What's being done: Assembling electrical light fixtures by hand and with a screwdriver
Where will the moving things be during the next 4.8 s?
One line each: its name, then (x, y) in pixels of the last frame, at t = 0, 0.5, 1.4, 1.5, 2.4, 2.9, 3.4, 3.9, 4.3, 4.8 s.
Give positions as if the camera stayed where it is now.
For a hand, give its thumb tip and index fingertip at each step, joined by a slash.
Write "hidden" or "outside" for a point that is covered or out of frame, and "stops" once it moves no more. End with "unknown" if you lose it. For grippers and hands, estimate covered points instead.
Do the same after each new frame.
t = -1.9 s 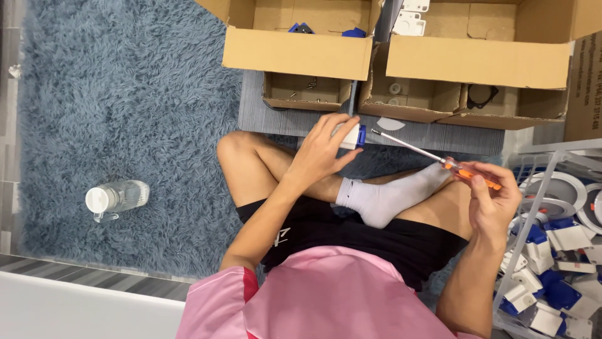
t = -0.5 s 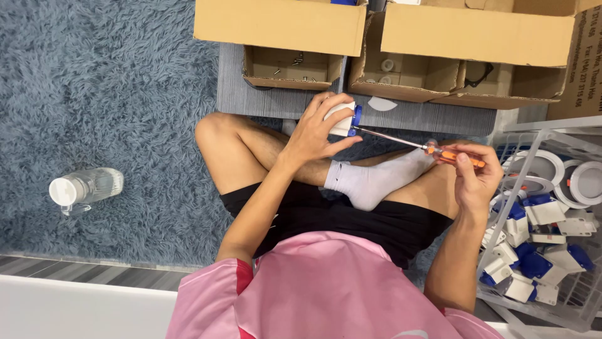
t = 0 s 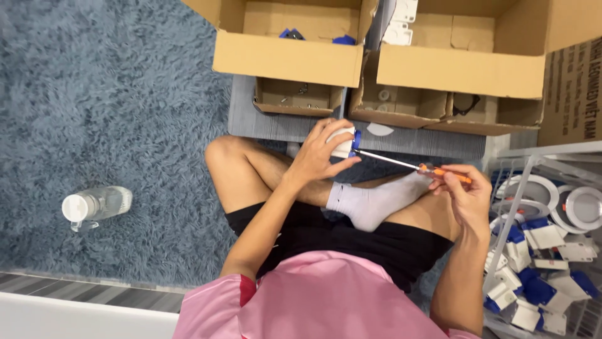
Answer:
left hand: (360, 159)/(352, 136) (361, 160)/(354, 137) (354, 152)/(354, 137) (352, 150)/(353, 137) (355, 151)/(358, 131) (353, 149)/(363, 134) (353, 149)/(362, 133) (351, 150)/(361, 134) (352, 150)/(361, 135) (356, 149)/(361, 135)

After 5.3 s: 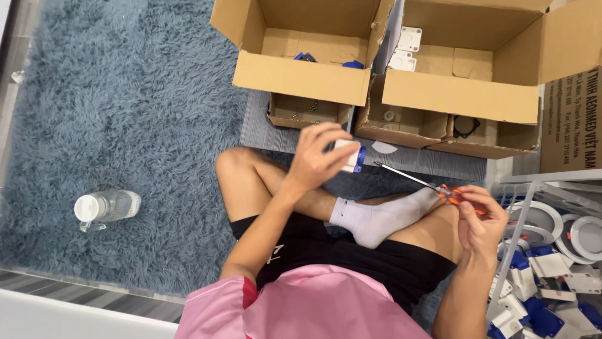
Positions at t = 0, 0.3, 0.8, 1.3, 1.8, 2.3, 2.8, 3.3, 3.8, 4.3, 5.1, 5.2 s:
orange-handled screwdriver: (432, 188) (432, 190) (437, 184) (431, 188) (425, 186) (427, 185) (426, 185) (423, 186) (423, 186) (423, 187) (420, 186) (418, 187)
small metal screw: (342, 137) (329, 117) hidden hidden hidden hidden hidden hidden hidden hidden hidden hidden
left hand: (355, 152)/(357, 144) (331, 118)/(325, 120) (365, 175)/(358, 144) (359, 167)/(359, 146) (362, 167)/(360, 158) (361, 168)/(360, 162) (359, 166)/(361, 162) stops
right hand: (461, 203)/(464, 197) (461, 205)/(465, 200) (468, 204)/(473, 197) (472, 201)/(472, 196) (464, 198)/(465, 193) (465, 195)/(464, 190) (462, 195)/(462, 189) (455, 192)/(450, 187) (446, 199)/(453, 191) (450, 193)/(454, 185) (443, 200)/(453, 189) (446, 196)/(447, 186)

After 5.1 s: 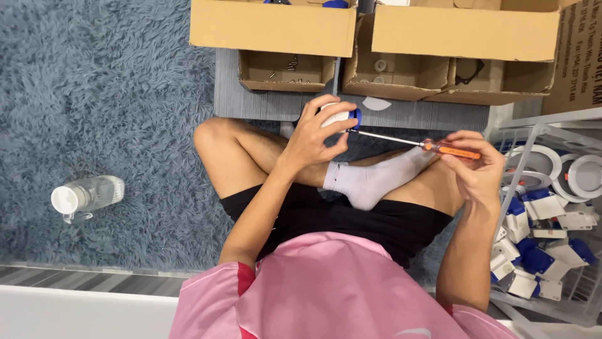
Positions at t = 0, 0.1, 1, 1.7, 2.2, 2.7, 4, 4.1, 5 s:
orange-handled screwdriver: (418, 144) (415, 145) (416, 142) (413, 143) (417, 144) (420, 142) (426, 145) (427, 144) (433, 137)
left hand: (346, 131)/(355, 124) (346, 131)/(355, 124) (345, 129)/(355, 124) (350, 131)/(358, 123) (349, 130)/(356, 123) (350, 130)/(355, 123) (351, 123)/(351, 120) (352, 124)/(354, 120) (327, 92)/(320, 89)
right hand: (442, 158)/(454, 145) (446, 152)/(448, 142) (441, 154)/(451, 144) (446, 146)/(439, 141) (441, 150)/(443, 140) (447, 152)/(453, 143) (457, 162)/(465, 157) (457, 161)/(465, 156) (463, 157)/(472, 150)

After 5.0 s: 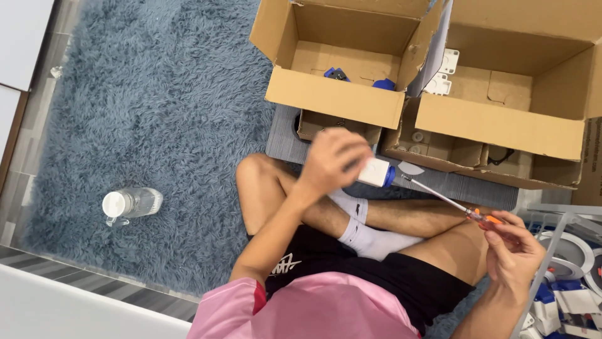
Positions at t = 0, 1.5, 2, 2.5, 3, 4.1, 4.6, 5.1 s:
orange-handled screwdriver: (459, 206) (453, 213) (454, 212) (450, 211) stops
left hand: (372, 155)/(367, 152) (391, 187)/(393, 177) stops
right hand: (488, 231)/(497, 225) (490, 226)/(493, 223) (491, 222)/(493, 219) (479, 222)/(480, 217) (485, 214)/(473, 210) (479, 221)/(482, 209) (480, 220)/(485, 214) (479, 217)/(479, 212)

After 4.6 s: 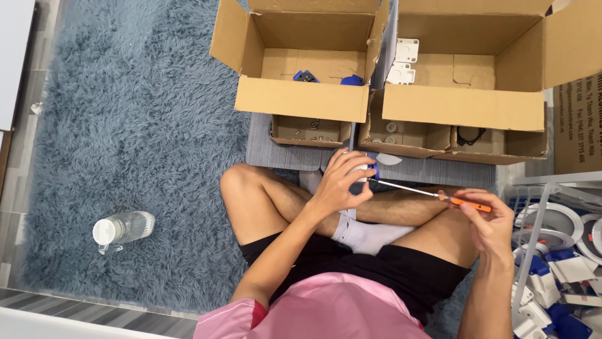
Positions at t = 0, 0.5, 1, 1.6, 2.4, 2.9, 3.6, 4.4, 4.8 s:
orange-handled screwdriver: (434, 195) (432, 196) (433, 197) (432, 195) (435, 194) (440, 196) (450, 187) (431, 173) (427, 169)
left hand: (366, 181)/(373, 175) (366, 182)/(373, 175) (366, 181)/(373, 176) (367, 181)/(372, 176) (370, 180)/(373, 175) (374, 178)/(378, 173) (354, 164)/(361, 162) (371, 195)/(379, 170) (360, 179)/(370, 172)
right hand: (463, 205)/(466, 198) (461, 201)/(461, 197) (461, 199)/(456, 194) (461, 195)/(459, 186) (465, 199)/(464, 196) (474, 203)/(473, 199) (482, 195)/(482, 192) (450, 186)/(454, 177) (447, 178)/(452, 170)

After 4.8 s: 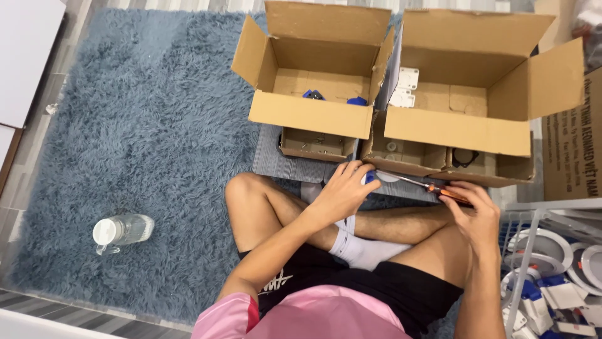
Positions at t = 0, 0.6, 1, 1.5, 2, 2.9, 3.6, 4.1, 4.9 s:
orange-handled screwdriver: (425, 186) (425, 182) (425, 182) (425, 182) (425, 182) (427, 183) (413, 211) (388, 204) (386, 209)
blue and black socket insert: (370, 178) (362, 178) (377, 209) (375, 221) (319, 193) (327, 196) (335, 187) stops
black rubber gasket: hidden hidden hidden (382, 221) (487, 193) (461, 156) stops
left hand: (362, 191)/(372, 184) (368, 197)/(374, 172) (385, 231)/(387, 204) (380, 241)/(376, 216) (322, 204)/(314, 185) (314, 194)/(331, 185) (324, 180)/(341, 176) (321, 174)/(342, 173) (338, 174)/(351, 180)
right hand: (444, 195)/(448, 187) (436, 201)/(449, 189) (400, 201)/(395, 190) (394, 210)/(386, 208) (502, 193)/(495, 190) (419, 186)/(417, 181) (404, 209)/(399, 200) (393, 203)/(380, 198) (384, 209)/(370, 203)

